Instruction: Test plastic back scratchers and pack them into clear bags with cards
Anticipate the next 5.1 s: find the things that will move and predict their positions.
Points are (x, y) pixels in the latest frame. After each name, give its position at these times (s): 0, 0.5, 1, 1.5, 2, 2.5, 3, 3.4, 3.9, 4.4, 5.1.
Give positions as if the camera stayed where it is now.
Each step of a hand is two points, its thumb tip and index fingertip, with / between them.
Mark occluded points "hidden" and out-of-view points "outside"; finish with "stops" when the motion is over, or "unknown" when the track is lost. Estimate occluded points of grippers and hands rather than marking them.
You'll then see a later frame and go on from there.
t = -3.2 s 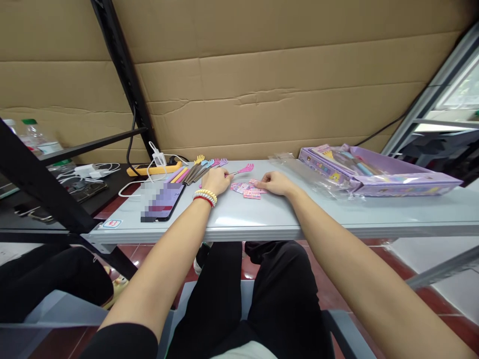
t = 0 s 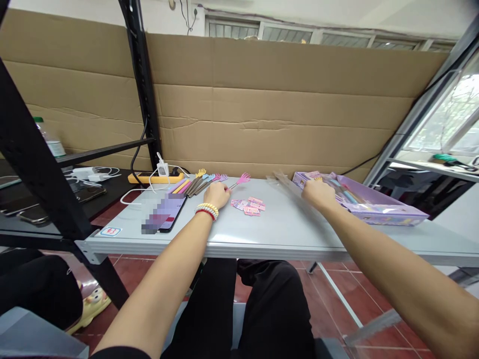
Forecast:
pink back scratcher: (231, 186) (225, 184) (275, 181) (261, 191) (274, 173) (258, 185) (242, 186) (246, 186) (246, 187) (246, 193) (251, 217)
clear plastic bag: (290, 186) (247, 197) (233, 199) (231, 179) (256, 175) (245, 179) (219, 170) (210, 168) (223, 165) (226, 179) (220, 183)
left hand: (229, 191)/(228, 192) (225, 182)/(229, 188) (233, 191)/(223, 195) (233, 188)/(230, 194) (251, 198)/(248, 188) (242, 188)/(240, 191) (221, 171)/(219, 172) (217, 170)/(215, 172) (233, 171)/(231, 173) (250, 198)/(251, 196) (245, 197)/(239, 203)
right hand: (302, 192)/(302, 191) (229, 179)/(238, 193) (273, 170)/(272, 180) (250, 179)/(256, 189) (252, 179)/(267, 181) (242, 196)/(254, 186) (245, 183)/(249, 191) (245, 186)/(248, 196) (244, 185)/(242, 193) (249, 203)/(247, 200) (276, 248)/(274, 238)

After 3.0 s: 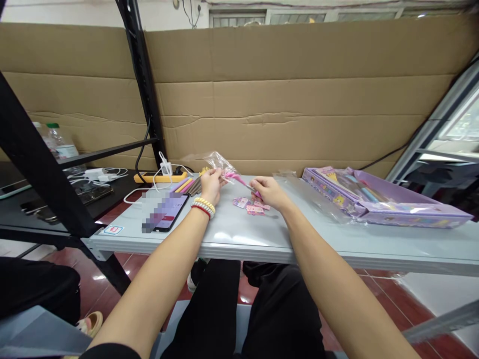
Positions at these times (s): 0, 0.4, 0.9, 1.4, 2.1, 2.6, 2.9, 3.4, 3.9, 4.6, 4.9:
pink back scratcher: (244, 184) (248, 184) (248, 185) (247, 192) (250, 218) (264, 175) (255, 176) (238, 159) (237, 167) (241, 166) (243, 171)
clear plastic bag: (220, 168) (210, 166) (223, 163) (225, 177) (218, 182) (258, 166) (249, 168) (234, 150) (234, 163) (239, 158) (243, 164)
left hand: (222, 168)/(220, 170) (218, 167)/(216, 170) (233, 169)/(232, 170) (252, 197)/(252, 194) (244, 197)/(239, 203) (282, 194)/(276, 198) (263, 179)/(259, 186) (254, 177)/(248, 176) (244, 170)/(240, 178) (247, 171)/(243, 178) (251, 179)/(245, 181)
right hand: (247, 181)/(252, 190) (247, 184)/(251, 195) (246, 183)/(244, 191) (250, 202)/(249, 199) (277, 252)/(277, 241) (277, 197)/(277, 191) (261, 202)/(267, 187) (245, 190)/(246, 191) (241, 196)/(244, 202) (242, 197)/(244, 195) (244, 201)/(245, 196)

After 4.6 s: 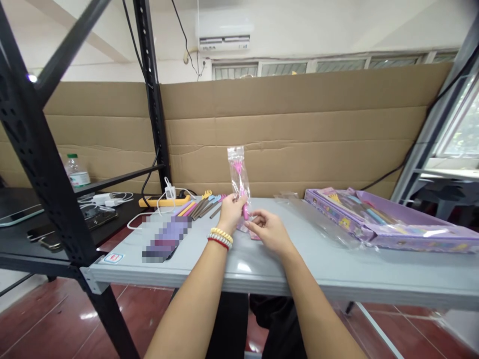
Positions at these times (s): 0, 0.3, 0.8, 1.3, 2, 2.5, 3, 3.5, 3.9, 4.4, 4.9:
pink back scratcher: (242, 189) (245, 195) (243, 193) (243, 195) (230, 199) (234, 202) (239, 204) (240, 205) (243, 212) (233, 198) (241, 200)
clear plastic bag: (240, 182) (244, 187) (241, 187) (241, 191) (227, 195) (232, 199) (236, 200) (237, 200) (240, 208) (232, 195) (241, 197)
left hand: (248, 195)/(245, 201) (252, 202)/(247, 204) (251, 199)/(247, 204) (254, 208)/(251, 209) (244, 208)/(241, 206) (244, 205)/(243, 207) (251, 208)/(250, 212) (249, 210)/(250, 212) (253, 214)/(252, 217) (245, 211)/(242, 210) (251, 213)/(247, 214)
right hand: (245, 221)/(247, 218) (247, 225)/(248, 220) (249, 223)/(250, 210) (250, 221)/(248, 215) (270, 216)/(269, 216) (251, 224)/(251, 206) (250, 223)/(251, 214) (250, 227)/(251, 213) (249, 228)/(250, 216) (261, 224)/(265, 221) (258, 223)/(263, 225)

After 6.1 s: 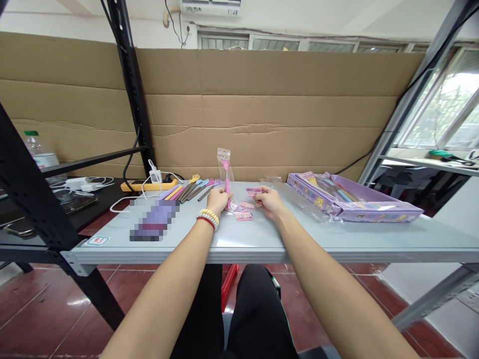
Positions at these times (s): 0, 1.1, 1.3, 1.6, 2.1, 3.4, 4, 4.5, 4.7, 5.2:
pink back scratcher: (228, 184) (245, 190) (241, 191) (241, 195) (234, 195) (237, 195) (205, 175) (210, 188) (218, 185) (218, 189)
clear plastic bag: (227, 179) (250, 189) (245, 190) (245, 193) (239, 194) (241, 194) (204, 166) (208, 184) (215, 178) (216, 185)
pink label card: (254, 190) (276, 181) (271, 181) (272, 182) (272, 184) (268, 186) (197, 128) (191, 159) (206, 146) (201, 160)
left hand: (234, 194)/(232, 196) (227, 200)/(230, 199) (224, 201)/(226, 199) (221, 203)/(225, 201) (217, 201)/(220, 198) (219, 203)/(221, 202) (213, 186)/(210, 185) (224, 195)/(219, 193) (233, 203)/(226, 197) (236, 210)/(231, 199)
right hand: (250, 196)/(254, 191) (272, 183)/(274, 186) (268, 185)/(272, 187) (270, 182)/(275, 187) (263, 186)/(276, 182) (264, 184)/(266, 185) (267, 185)/(266, 189) (229, 216)/(227, 212) (229, 213)/(232, 212) (234, 207)/(239, 199)

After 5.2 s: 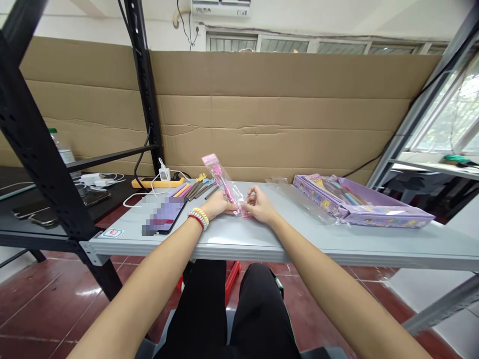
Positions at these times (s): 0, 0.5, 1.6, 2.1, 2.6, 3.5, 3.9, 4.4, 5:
pink back scratcher: (226, 187) (225, 187) (330, 161) hidden hidden (347, 195) stops
clear plastic bag: (224, 183) (222, 183) (327, 156) hidden hidden (345, 193) stops
pink label card: (210, 160) (206, 162) (312, 131) hidden hidden (329, 181) stops
purple back scratcher with metal shaft: hidden hidden hidden hidden hidden (215, 187) (215, 187) (216, 188) (254, 188)
left hand: (242, 208)/(238, 198) (241, 202)/(238, 198) (232, 191)/(232, 188) (234, 200)/(233, 196) (227, 197)/(229, 196) (223, 203)/(223, 199) (220, 196)/(221, 194) (212, 195)/(208, 194) (228, 194)/(231, 193)
right hand: (241, 206)/(246, 198) (231, 217)/(244, 209) (321, 178)/(323, 185) unknown

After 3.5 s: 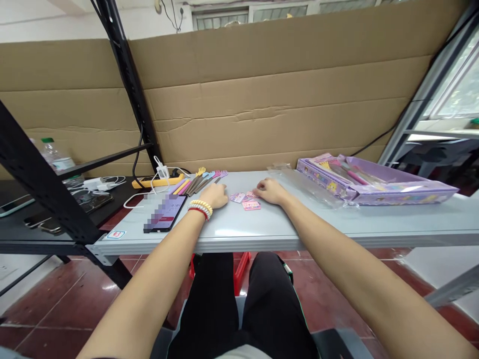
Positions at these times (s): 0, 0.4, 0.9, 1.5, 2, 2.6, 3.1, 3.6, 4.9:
purple back scratcher with metal shaft: (210, 182) (210, 182) (214, 181) (252, 178) (252, 182) (265, 176) (275, 183) hidden (276, 172)
left hand: (224, 196)/(224, 192) (220, 190)/(221, 188) (211, 189)/(208, 189) (227, 186)/(231, 185) (231, 192)/(232, 190) (231, 187)/(232, 184) (227, 191)/(229, 192) (226, 192)/(228, 194) (219, 182)/(223, 172)
right hand: (253, 192)/(256, 191) (254, 194)/(256, 194) (254, 198)/(255, 195) (254, 178)/(257, 184) (258, 186)/(256, 178) (263, 171)/(262, 174) (276, 164)/(271, 177) unknown

